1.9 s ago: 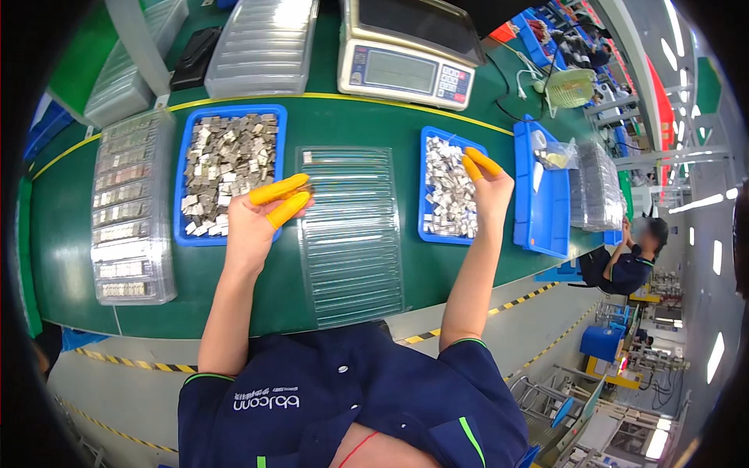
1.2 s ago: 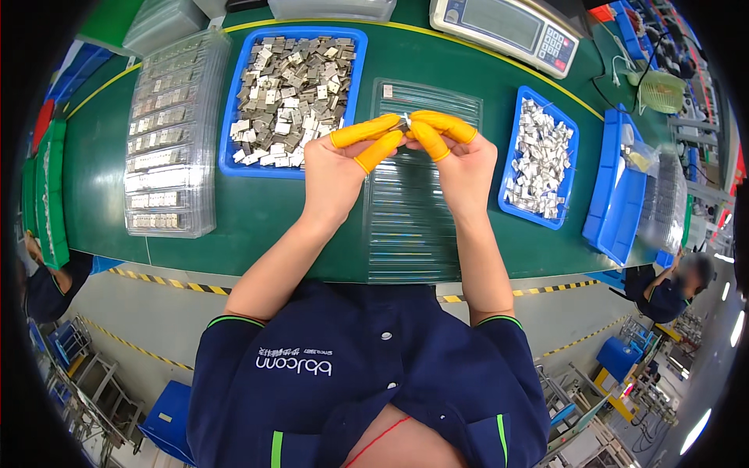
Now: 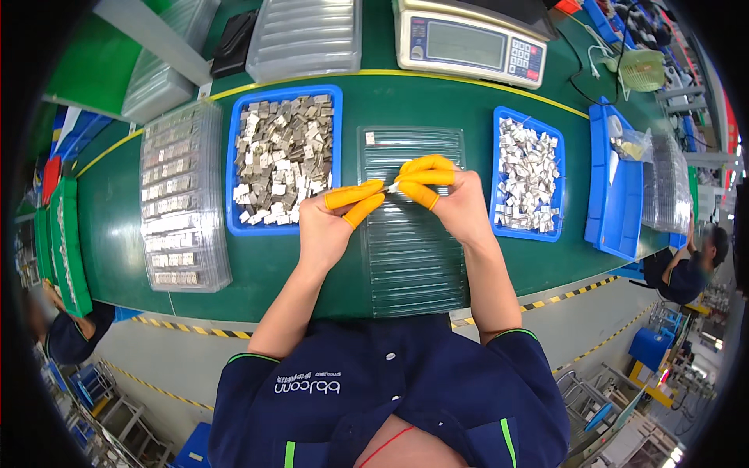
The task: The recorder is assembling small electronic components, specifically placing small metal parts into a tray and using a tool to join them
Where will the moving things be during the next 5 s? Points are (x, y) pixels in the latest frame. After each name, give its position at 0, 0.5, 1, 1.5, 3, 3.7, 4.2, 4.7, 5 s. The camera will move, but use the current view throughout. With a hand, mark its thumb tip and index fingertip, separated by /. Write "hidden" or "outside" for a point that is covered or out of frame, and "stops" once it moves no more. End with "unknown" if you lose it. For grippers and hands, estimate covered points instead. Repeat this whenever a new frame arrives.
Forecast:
small metal connector shell: (386, 190) (399, 214) (387, 135) stops
small metal connector shell: hidden hidden hidden hidden (382, 182) (398, 181) (402, 191) (400, 216) (389, 205)
small white connector insert: hidden hidden hidden hidden (397, 185) (409, 179) (411, 192) hidden hidden
left hand: (376, 202)/(375, 185) (386, 219)/(390, 203) (312, 188)/(308, 165) (313, 173)/(309, 158) (379, 186)/(375, 161) (387, 191)/(385, 170) (390, 197)/(388, 178) (390, 220)/(391, 201) (380, 214)/(380, 197)
right hand: (408, 189)/(405, 176) (403, 220)/(398, 206) (403, 137)/(402, 130) (451, 135)/(454, 124) (402, 200)/(401, 175) (420, 190)/(423, 172) (418, 204)/(418, 186) (403, 225)/(401, 207) (397, 215)/(395, 201)

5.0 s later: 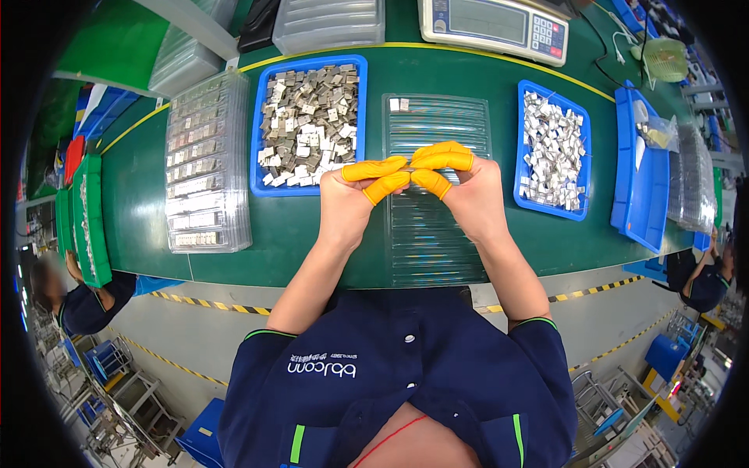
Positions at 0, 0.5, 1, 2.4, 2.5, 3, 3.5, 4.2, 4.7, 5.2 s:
small metal connector shell: (408, 167) (433, 140) (428, 102) (413, 109) stops
left hand: (399, 177)/(400, 161) (285, 139)/(217, 50) (136, 263)/(84, 173) (209, 154)/(229, 108) (218, 152)/(239, 109) (268, 189)/(294, 163) (450, 342)/(479, 314) (446, 341)/(455, 312) (444, 339)/(447, 310) (440, 341)/(448, 316)
right hand: (416, 178)/(414, 165) (443, 144)/(443, 130) (439, 107)/(444, 97) (468, 316)/(452, 314) (469, 316)/(453, 313) (491, 298)/(483, 290) (485, 292)/(473, 289) (476, 303)/(466, 295) stops

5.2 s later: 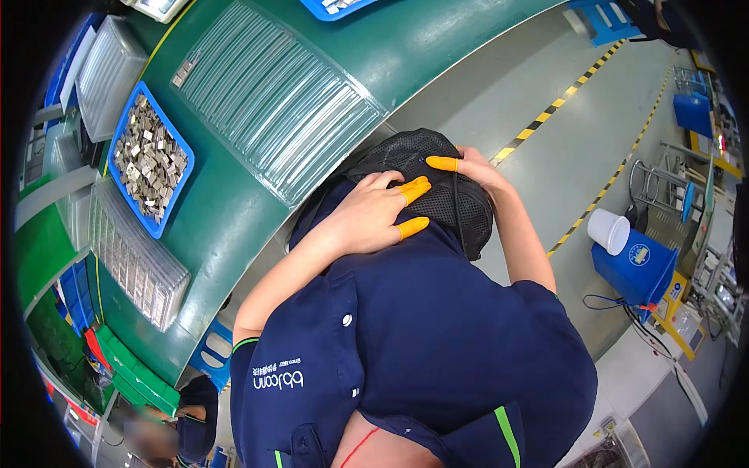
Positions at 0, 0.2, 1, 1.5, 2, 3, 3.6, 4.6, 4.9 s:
left hand: (420, 222)/(415, 190) (420, 226)/(419, 193) (411, 201)/(411, 176) (408, 204)/(401, 182) (409, 204)/(400, 186) (373, 193)/(361, 152) (332, 200)/(332, 171) (328, 249)/(323, 228) (293, 279)/(290, 267)
right hand: (438, 156)/(429, 158) (437, 168)/(430, 160) (439, 154)/(434, 160) (441, 157)/(437, 161) (437, 166)/(436, 165) (434, 143)/(428, 146) (405, 145)/(402, 134) (442, 166)/(444, 153) (432, 188)/(418, 130)

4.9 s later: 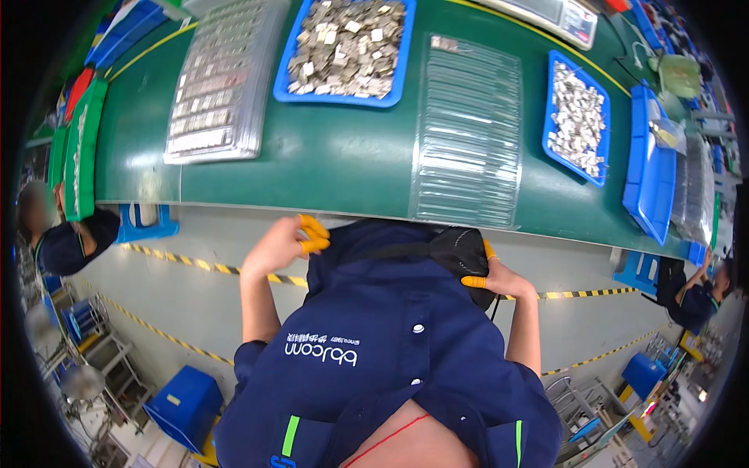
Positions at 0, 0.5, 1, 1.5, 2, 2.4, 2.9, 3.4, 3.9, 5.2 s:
left hand: (316, 247)/(319, 236) (365, 237)/(370, 227) (449, 270)/(438, 247) (422, 229)/(422, 203) (417, 237)/(431, 210) (455, 283)/(479, 278) (475, 280)/(473, 263) (466, 261)/(466, 253) (340, 215)/(336, 212) (396, 225)/(387, 214)
right hand: (463, 284)/(483, 240) (476, 264)/(480, 249) (478, 258)/(482, 250) (459, 311)/(460, 291) (463, 317)/(463, 313) (469, 320)/(466, 316) (489, 274)/(488, 266) (465, 291)/(480, 283) (459, 303)/(456, 290) (427, 250)/(430, 243)

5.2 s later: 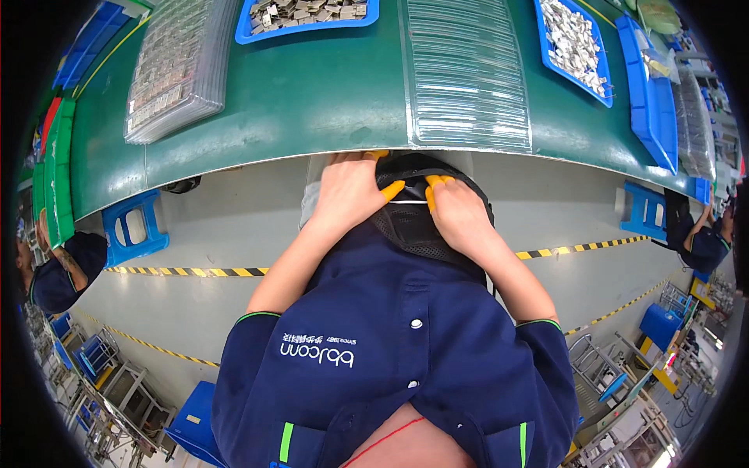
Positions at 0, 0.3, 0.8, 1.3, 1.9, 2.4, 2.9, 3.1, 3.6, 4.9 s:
left hand: (393, 176)/(381, 165) (392, 175)/(385, 166) (399, 176)/(395, 164) (397, 180)/(402, 165) (391, 183)/(397, 169) (354, 198)/(348, 192) (314, 201)/(309, 197) (354, 215)/(348, 202) (361, 207)/(356, 196) (361, 217)/(353, 188)
right hand: (434, 200)/(435, 192) (418, 198)/(429, 187) (434, 201)/(424, 177) (433, 180)/(421, 175) (435, 181)/(424, 178) (430, 202)/(435, 200) (361, 213)/(369, 200) (364, 198)/(364, 191) (405, 202)/(398, 166) (412, 208)/(385, 163)

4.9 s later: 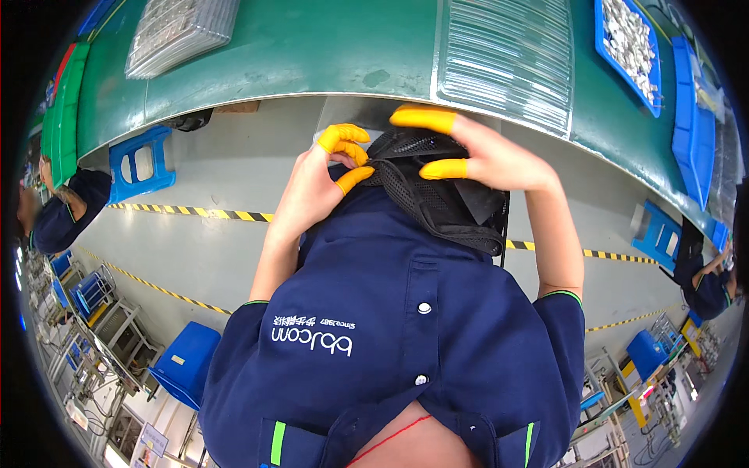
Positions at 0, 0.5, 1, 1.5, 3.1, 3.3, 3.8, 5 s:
left hand: (368, 173)/(363, 140) (367, 173)/(352, 142) (363, 170)/(346, 148) (345, 165)/(340, 143) (450, 178)/(464, 173) (404, 168)/(408, 158) (493, 276)/(498, 269) outside
right hand: (425, 171)/(403, 117) (395, 161)/(369, 143) (414, 166)/(398, 155) (532, 243)/(536, 243) (478, 222)/(498, 209) (459, 178)/(474, 173) (483, 295)/(491, 291) (615, 47)/(624, 38)

